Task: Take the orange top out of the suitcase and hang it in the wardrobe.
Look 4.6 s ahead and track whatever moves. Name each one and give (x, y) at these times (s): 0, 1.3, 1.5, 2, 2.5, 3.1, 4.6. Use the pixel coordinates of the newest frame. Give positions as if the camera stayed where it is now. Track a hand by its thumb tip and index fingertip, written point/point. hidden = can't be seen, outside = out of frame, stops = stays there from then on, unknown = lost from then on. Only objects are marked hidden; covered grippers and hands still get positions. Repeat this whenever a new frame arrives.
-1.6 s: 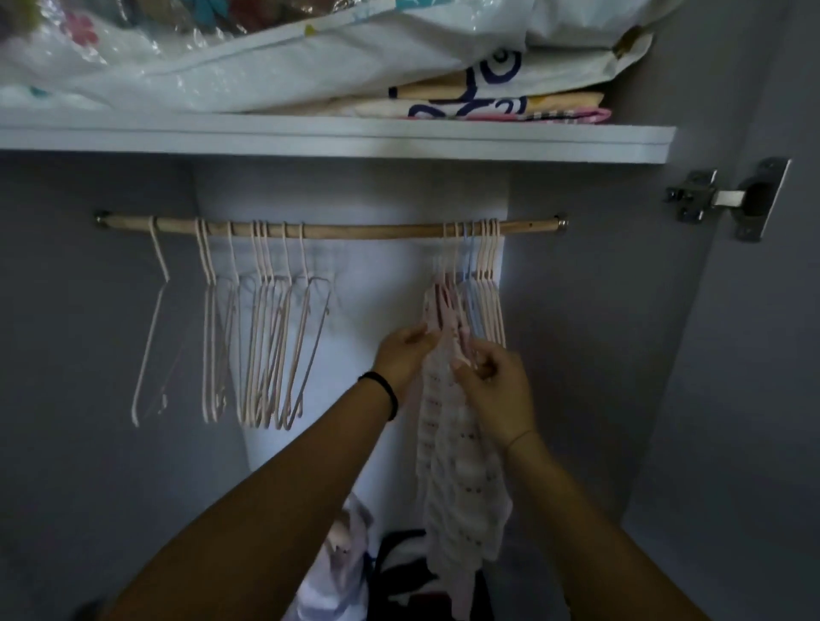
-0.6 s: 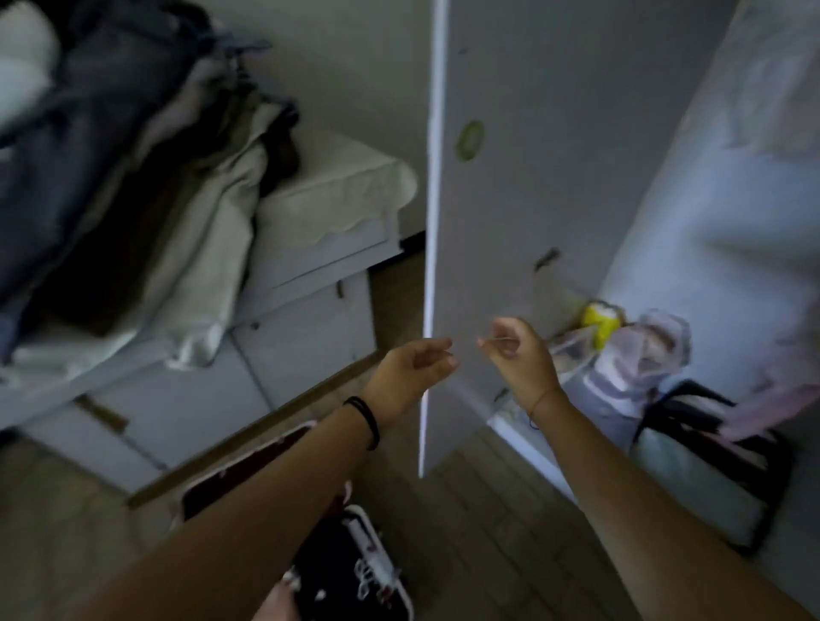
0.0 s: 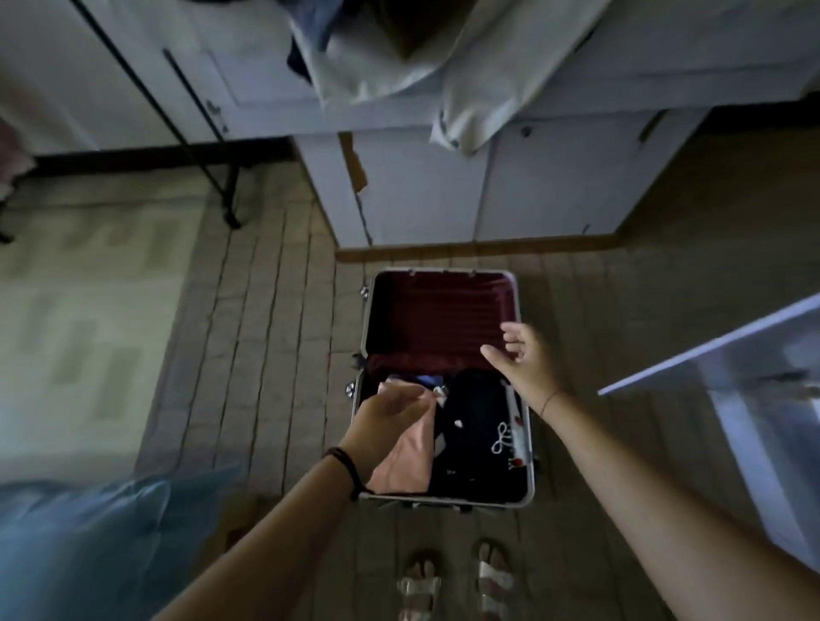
orange top: (407, 451) (400, 431) (402, 431) (397, 443) (390, 414) hidden hidden
left hand: (425, 406)/(425, 394) (396, 443)/(387, 453) (391, 447)/(384, 455) (392, 430)/(376, 430) (405, 389)/(401, 367) (658, 168)/(613, 109) unknown
right hand: (481, 349)/(498, 331) (411, 436)/(426, 430) (410, 438)/(425, 435) (397, 436)/(398, 430) (454, 375)/(461, 369) unknown

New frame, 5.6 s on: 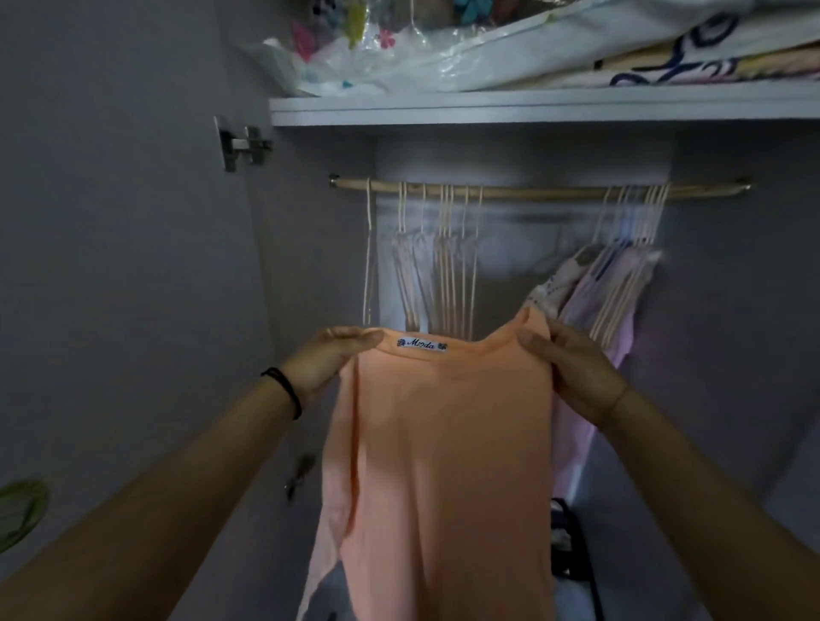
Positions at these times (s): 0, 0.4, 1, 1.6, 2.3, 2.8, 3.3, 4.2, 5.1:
orange top: (446, 474) (454, 417) (405, 366) (419, 388) (426, 432) (437, 455) (423, 439) (403, 455) (419, 425)
pale pink hanger: (475, 275) (475, 275) (474, 272) (493, 284) (553, 314) (554, 260) (521, 294) (522, 271) (550, 262)
left hand: (383, 336)/(392, 341) (393, 293)/(398, 298) (426, 269)/(430, 273) (428, 298)/(428, 306) (453, 325)/(455, 330) (466, 350)/(472, 356) (450, 335)/(443, 343) (433, 359)/(444, 358) (441, 323)/(449, 321)
right hand: (520, 333)/(506, 327) (542, 323)/(562, 354) (470, 253)/(471, 258) (485, 251)/(484, 255) (612, 287)/(577, 314) (621, 262)/(600, 272) (576, 301)/(556, 313) (568, 288)/(550, 299) (579, 278)/(565, 287)

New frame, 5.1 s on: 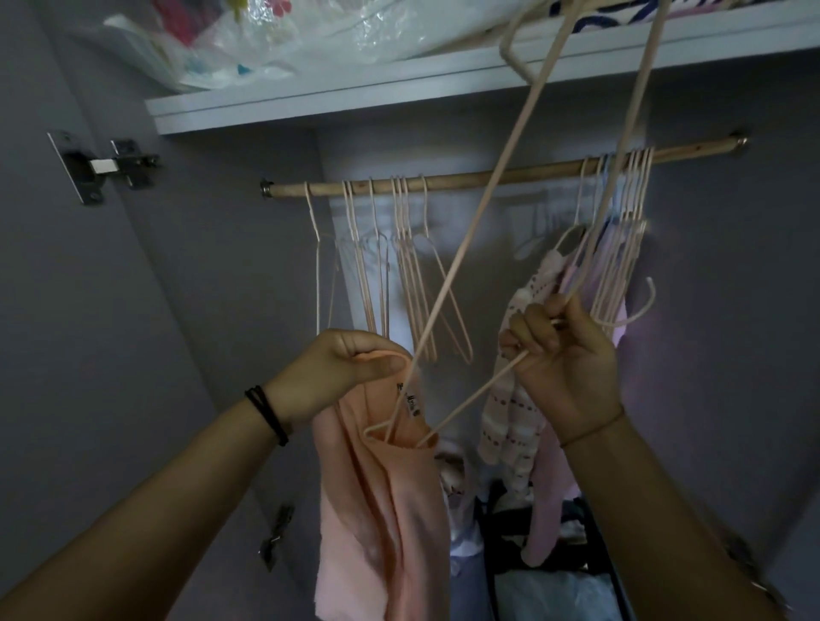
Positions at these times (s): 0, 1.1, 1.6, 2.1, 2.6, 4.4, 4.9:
orange top: (384, 506) (451, 535) (478, 526) (485, 534) (486, 530) hidden (503, 599)
pale pink hanger: (525, 275) (465, 404) (481, 423) (494, 440) (470, 395) hidden (503, 358)
left hand: (399, 363)/(410, 358) (311, 420)/(284, 439) (321, 400)/(332, 401) (351, 374)/(356, 387) (366, 376)/(335, 413) unknown
right hand: (565, 291)/(549, 305) (490, 365)/(503, 401) unknown

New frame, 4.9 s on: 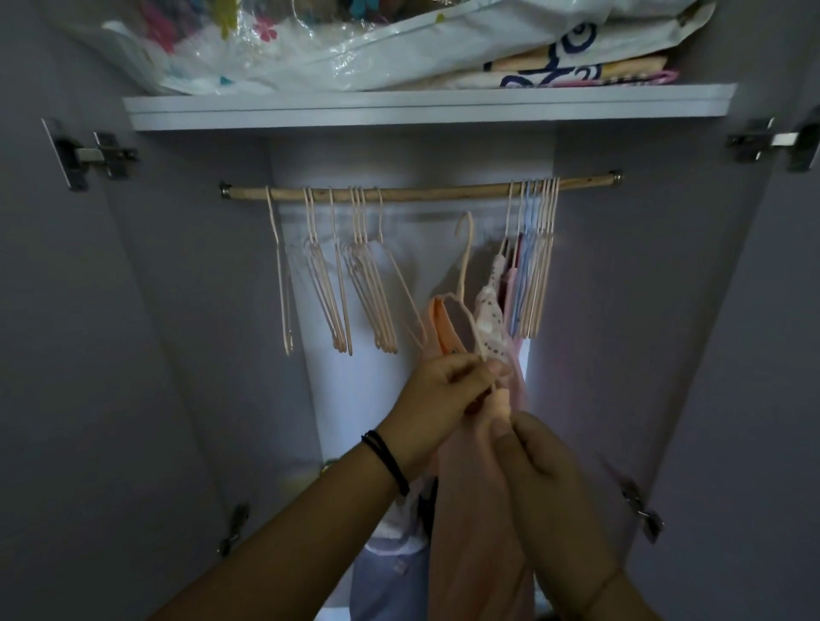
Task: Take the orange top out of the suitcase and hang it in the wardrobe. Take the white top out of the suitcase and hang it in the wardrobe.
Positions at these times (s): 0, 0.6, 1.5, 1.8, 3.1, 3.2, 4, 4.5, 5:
orange top: (474, 493) (464, 410) (495, 352) (516, 353) hidden hidden hidden hidden hidden
pale pink hanger: (466, 320) (470, 267) (504, 245) (517, 244) hidden hidden hidden hidden hidden
left hand: (495, 360)/(512, 375) (486, 287)/(502, 289) (509, 259)/(513, 264) (525, 261)/(528, 269) unknown
right hand: (494, 413)/(475, 421) (496, 339)/(481, 350) (499, 290)/(498, 298) (522, 292)/(516, 292) unknown

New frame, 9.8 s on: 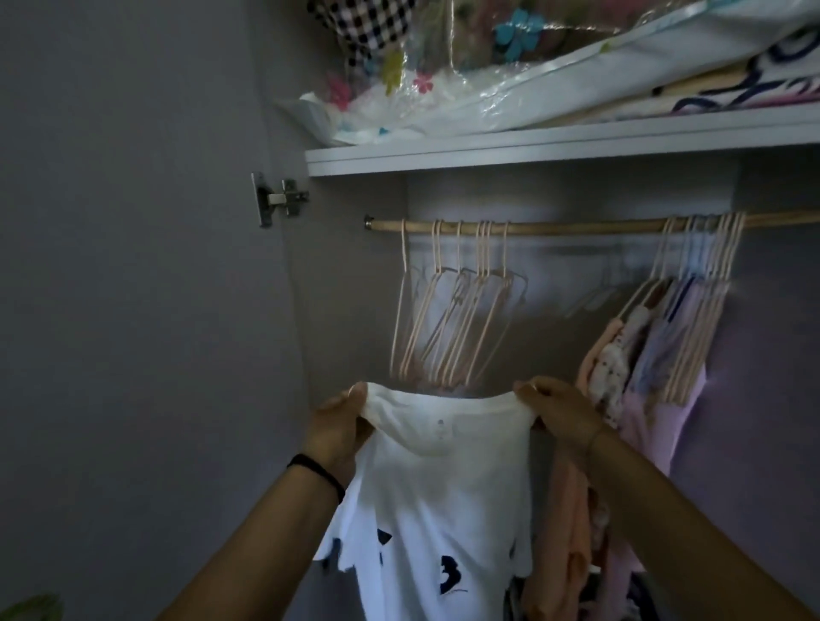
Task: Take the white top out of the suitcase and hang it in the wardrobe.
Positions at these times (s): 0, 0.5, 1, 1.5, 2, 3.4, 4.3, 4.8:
white top with black letters: (438, 499) (429, 472) (452, 473) (458, 529) (498, 602) (558, 615) (595, 610) outside
pale pink hanger: (495, 314) (489, 316) (523, 314) (573, 414) (610, 360) (559, 410) (596, 495) (591, 489)
left hand: (364, 385)/(380, 396) (434, 347)/(442, 358) (436, 362)/(447, 374) (471, 374)/(478, 386) (512, 407)/(523, 419) (556, 423)/(557, 431) (415, 415)/(426, 443) (527, 453)/(527, 468)
right hand: (513, 382)/(517, 400) (485, 291)/(484, 295) (518, 282)/(508, 277) (589, 391)/(587, 408) (735, 357)/(689, 383) (689, 450)/(668, 473) (648, 479)/(690, 529) (571, 453)/(585, 464)

